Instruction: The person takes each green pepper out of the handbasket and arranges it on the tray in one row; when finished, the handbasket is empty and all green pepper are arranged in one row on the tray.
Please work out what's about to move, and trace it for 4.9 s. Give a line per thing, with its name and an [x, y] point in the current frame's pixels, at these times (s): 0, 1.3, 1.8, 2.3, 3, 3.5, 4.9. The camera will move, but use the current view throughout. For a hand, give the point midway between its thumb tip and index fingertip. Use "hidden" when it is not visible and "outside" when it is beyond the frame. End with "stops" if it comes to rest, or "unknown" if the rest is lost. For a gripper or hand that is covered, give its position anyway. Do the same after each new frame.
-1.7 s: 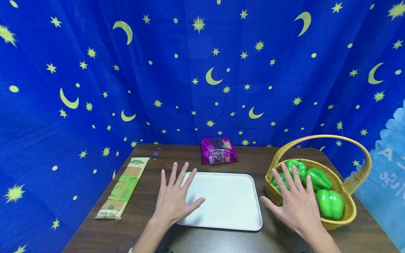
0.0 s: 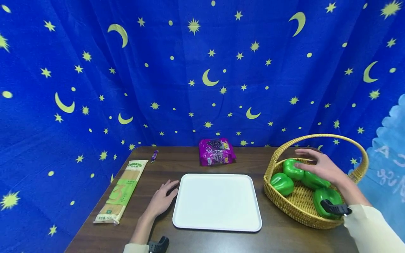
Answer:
green bell pepper: [293, 169] [293, 168] [293, 168] [293, 165] [296, 165] [297, 166] [280, 179]
right hand: [295, 158] [288, 166] [289, 164] [289, 160] [294, 158] [294, 160] [276, 173]

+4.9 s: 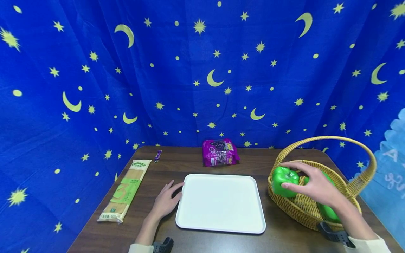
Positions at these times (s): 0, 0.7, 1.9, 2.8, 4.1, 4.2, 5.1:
green bell pepper: [285, 181] [260, 192] [251, 202] [243, 198] [206, 174] [204, 175] [193, 173]
right hand: [281, 175] [255, 190] [247, 200] [245, 198] [208, 174] [206, 174] [195, 171]

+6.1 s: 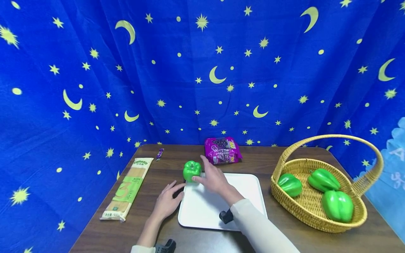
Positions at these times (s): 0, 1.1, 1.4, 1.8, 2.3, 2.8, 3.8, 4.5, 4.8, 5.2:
green bell pepper: [323, 180] [323, 180] [323, 180] [323, 180] [323, 180] [323, 180] [323, 180] [321, 180] [317, 179] [308, 172]
right hand: [196, 167] [205, 162] [214, 161] [229, 163] [249, 171] [278, 171] [311, 162] [309, 174] [309, 171] [308, 167]

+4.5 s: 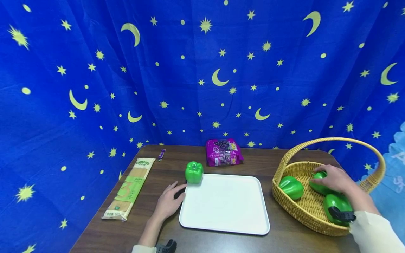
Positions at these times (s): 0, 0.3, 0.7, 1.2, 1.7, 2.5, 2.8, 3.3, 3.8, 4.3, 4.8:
green bell pepper: [323, 183] [318, 181] [310, 174] [310, 177] [311, 179] [313, 178] [314, 177] [315, 177] [314, 180] [296, 186] [267, 198]
right hand: [311, 177] [311, 173] [309, 170] [310, 170] [310, 170] [307, 171] [309, 170] [309, 170] [306, 173] [290, 182] [259, 197]

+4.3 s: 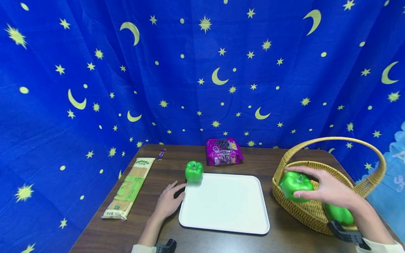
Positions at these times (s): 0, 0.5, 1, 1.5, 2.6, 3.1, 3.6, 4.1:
green bell pepper: [296, 186] [267, 198] [260, 204] [260, 205] [241, 184] [229, 176] [221, 173] [215, 172]
right hand: [289, 182] [259, 197] [250, 202] [256, 201] [242, 185] [230, 176] [222, 173] [216, 171]

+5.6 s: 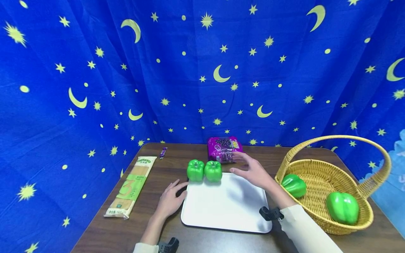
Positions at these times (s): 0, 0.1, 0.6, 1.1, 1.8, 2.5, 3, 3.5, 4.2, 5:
green bell pepper: [294, 186] [294, 186] [294, 186] [294, 186] [294, 186] [294, 186] [298, 180] [299, 176] stops
right hand: [230, 162] [232, 163] [250, 173] [279, 182] [293, 166] [291, 178] [294, 172] [291, 173] [295, 169] [293, 172]

